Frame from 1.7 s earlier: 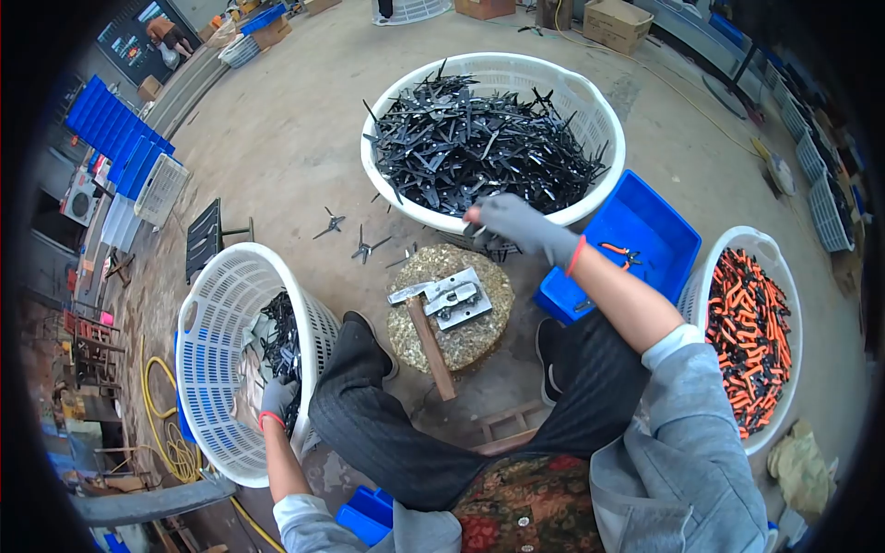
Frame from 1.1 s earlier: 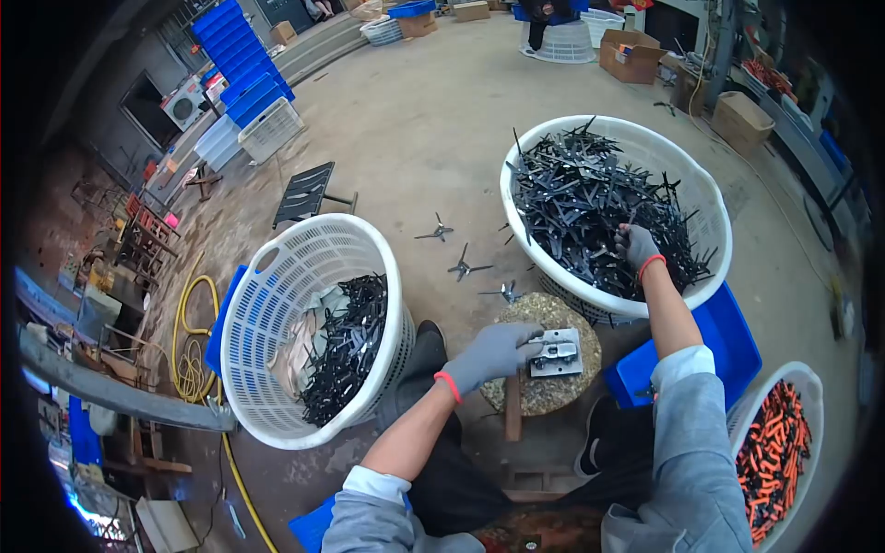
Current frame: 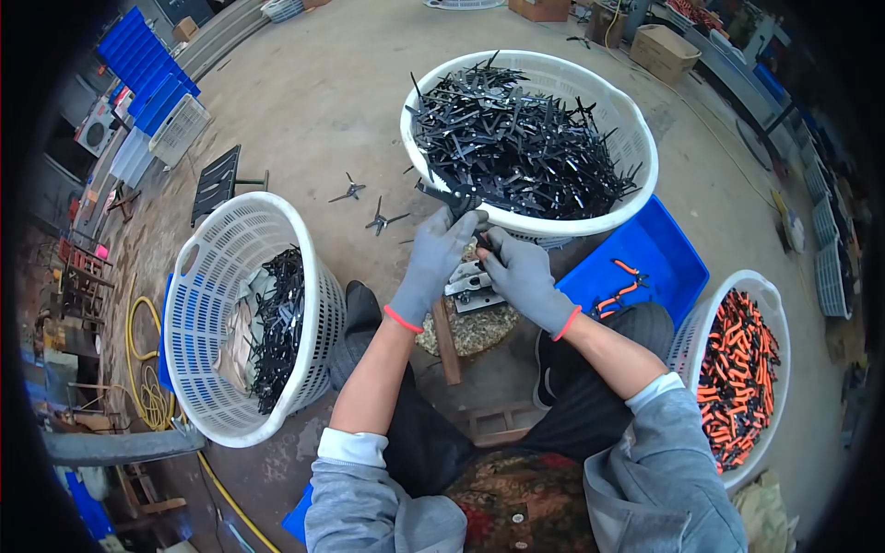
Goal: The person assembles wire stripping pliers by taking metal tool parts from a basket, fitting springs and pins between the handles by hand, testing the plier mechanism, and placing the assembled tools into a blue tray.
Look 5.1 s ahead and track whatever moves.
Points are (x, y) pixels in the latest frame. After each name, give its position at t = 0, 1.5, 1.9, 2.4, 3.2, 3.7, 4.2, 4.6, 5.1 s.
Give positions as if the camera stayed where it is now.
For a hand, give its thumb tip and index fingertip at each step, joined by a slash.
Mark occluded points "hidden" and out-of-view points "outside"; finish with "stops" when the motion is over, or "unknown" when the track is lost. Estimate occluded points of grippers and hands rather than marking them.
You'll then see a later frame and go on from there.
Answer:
black metal wire stripper: (459, 206) (507, 217) (494, 228) (501, 225) (491, 241) (490, 248) (497, 260) (470, 279) (276, 343)
left hand: (475, 213)/(480, 208) (471, 245)/(484, 240) (481, 244)/(487, 261) (479, 246)/(492, 255) (479, 254)/(491, 256) (442, 225)/(454, 227) (419, 220)/(429, 223) (444, 236)/(463, 236) (277, 345)/(273, 341)
right hand: (479, 251)/(487, 246) (515, 229)/(495, 248) (506, 245)/(490, 265) (511, 235)/(496, 261) (488, 265)/(496, 288) (506, 261)/(518, 265) (511, 276)/(523, 279) (474, 303)/(483, 306) (495, 293)/(502, 285)

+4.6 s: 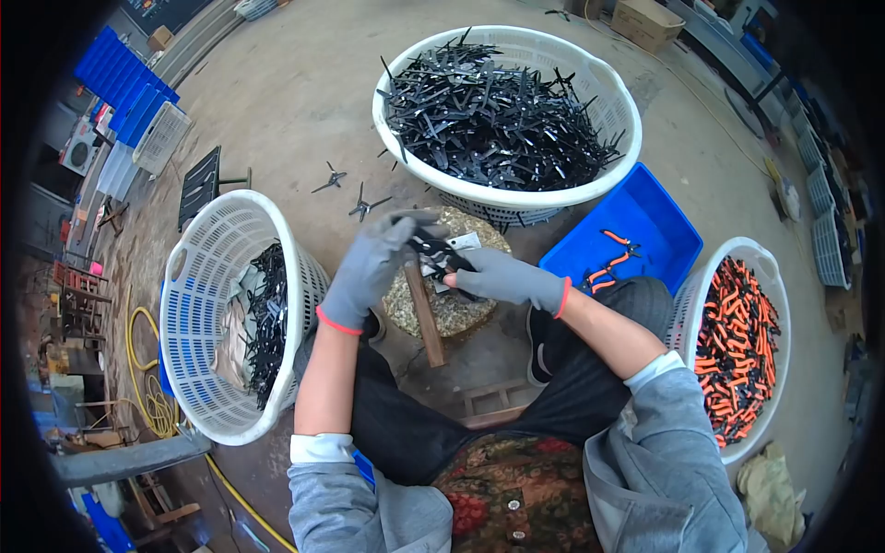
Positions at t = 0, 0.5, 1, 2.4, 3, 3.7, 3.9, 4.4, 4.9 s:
black metal wire stripper: (440, 257) (266, 338) hidden hidden hidden hidden hidden hidden hidden
black metal wire stripper: hidden hidden hidden (411, 177) (450, 199) (480, 183) (480, 180) (487, 178) (463, 212)
left hand: (406, 216)/(429, 214) (266, 340)/(263, 336) (341, 222)/(343, 210) (433, 187)/(432, 180) (439, 215)/(453, 223) (440, 224)/(456, 266) (457, 234)/(470, 268) (434, 211)/(446, 204) (452, 227)/(469, 230)
right hand: (447, 282)/(458, 284) (469, 270)/(477, 262) (524, 159)/(530, 163) (442, 229)/(450, 233) (479, 194)/(479, 225) (499, 191)/(462, 209) (497, 188)/(450, 207) (489, 195)/(472, 209) (465, 233)/(471, 259)

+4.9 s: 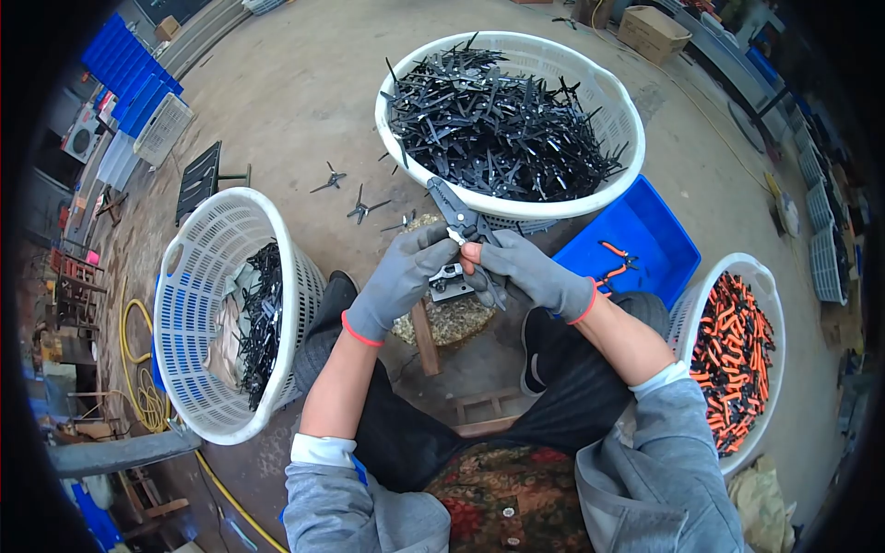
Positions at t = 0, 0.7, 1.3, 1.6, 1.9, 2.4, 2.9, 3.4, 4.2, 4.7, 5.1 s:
black metal wire stripper: (465, 224) (461, 229) (275, 225) (263, 338) hidden hidden hidden hidden hidden hidden hidden
black metal wire stripper: hidden hidden hidden hidden hidden (551, 158) (477, 182) (477, 189) (475, 198) (443, 231) (460, 227)
left hand: (453, 239)/(470, 242) (443, 230)/(457, 223) (267, 217)/(281, 210) (272, 350)/(265, 347) (282, 293)/(277, 284) (411, 227)/(405, 203) (446, 219)/(432, 199) (433, 219)/(460, 245) (422, 238)/(426, 217) (440, 253)/(453, 240) (434, 243)/(440, 229)
right hand: (466, 246)/(471, 272) (464, 252)/(472, 270) (471, 246)/(479, 228) (524, 163)/(537, 165) (535, 198)/(549, 190) (550, 161)/(546, 169) (501, 168)/(485, 187) (484, 197)/(457, 216) (461, 226)/(454, 233) (445, 263)/(451, 281) (460, 249)/(471, 262)

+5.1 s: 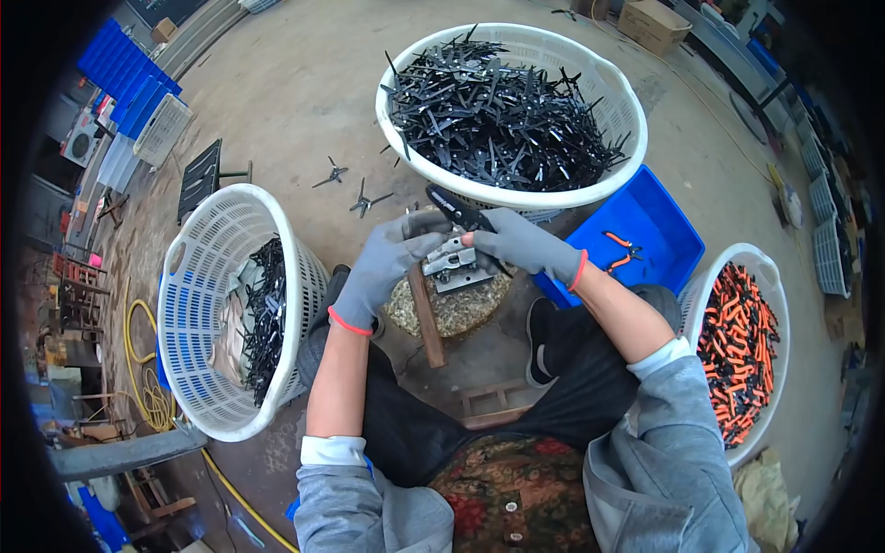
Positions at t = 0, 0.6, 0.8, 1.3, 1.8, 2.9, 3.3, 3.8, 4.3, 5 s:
black metal wire stripper: (463, 217) (469, 233) (469, 245) (470, 225) (468, 217) (302, 215) (270, 304) hidden hidden hidden
black metal wire stripper: hidden hidden hidden hidden hidden hidden hidden (533, 154) (488, 194) (482, 175)
left hand: (438, 233)/(443, 219) (376, 214)/(388, 209) (384, 211)/(395, 207) (392, 212)/(402, 207) (394, 216)/(406, 210) (297, 210)/(310, 198) (275, 305)/(266, 304) (342, 230)/(330, 211) (452, 221)/(450, 189) (443, 223)/(456, 249)
right hand: (464, 239)/(475, 252) (487, 245)/(494, 237) (485, 256)/(494, 248) (475, 252)/(494, 269) (481, 242)/(490, 234) (482, 180)/(485, 174) (518, 175)/(526, 176) (530, 136)/(529, 146) (489, 185)/(489, 206) (508, 186)/(482, 214)

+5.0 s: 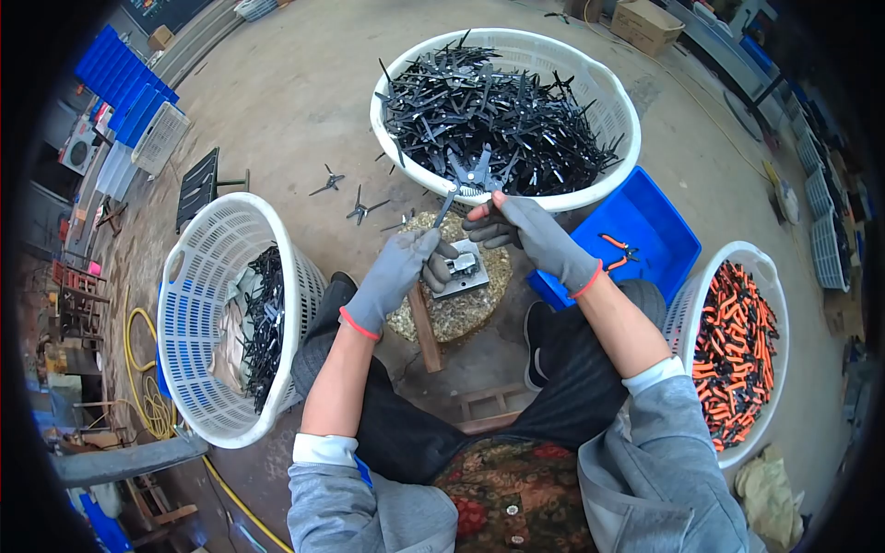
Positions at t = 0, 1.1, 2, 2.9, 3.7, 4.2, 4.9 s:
black metal wire stripper: (474, 181) (426, 235) (486, 248) (449, 247) (263, 266) hidden hidden
left hand: (437, 229)/(450, 255) (450, 259)/(465, 221) (368, 208)/(381, 199) (385, 221)/(417, 219) (279, 269)/(274, 270) (416, 238)/(405, 235) (413, 249)/(398, 246)
right hand: (499, 191)/(475, 219) (453, 270)/(455, 295) (483, 254)/(491, 257) (463, 268)/(471, 293) (492, 198)/(496, 196) (514, 175)/(521, 177) (494, 113)/(488, 127)

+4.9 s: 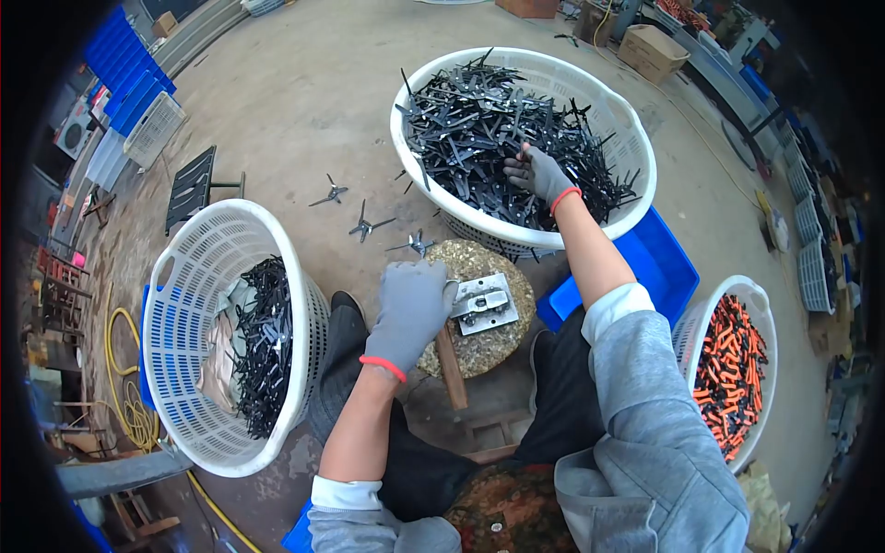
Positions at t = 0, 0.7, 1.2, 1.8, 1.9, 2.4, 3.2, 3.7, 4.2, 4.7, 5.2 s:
black metal wire stripper: (517, 141) (516, 203) (478, 240) (501, 249) (501, 245) (501, 246) (531, 227) (540, 226) (490, 306) (444, 261) (459, 254)
left hand: (452, 287)/(436, 283) (482, 239)/(464, 219) (478, 249)/(484, 244) (506, 270)/(491, 246) (504, 264)/(490, 246) (489, 264)/(486, 246) (500, 280)/(501, 311) (513, 286)/(519, 310) (514, 277)/(526, 280) (460, 246)/(458, 219) (470, 237)/(460, 220)
right hand: (525, 143)/(518, 156) (532, 231)/(531, 253) (540, 232)/(548, 245) (520, 259)/(522, 277) (521, 257)/(523, 275) (517, 258)/(523, 280) (540, 241)/(513, 262) (525, 261)/(503, 253) (534, 302)/(532, 294) (628, 316)/(624, 323) (605, 352)/(604, 353)

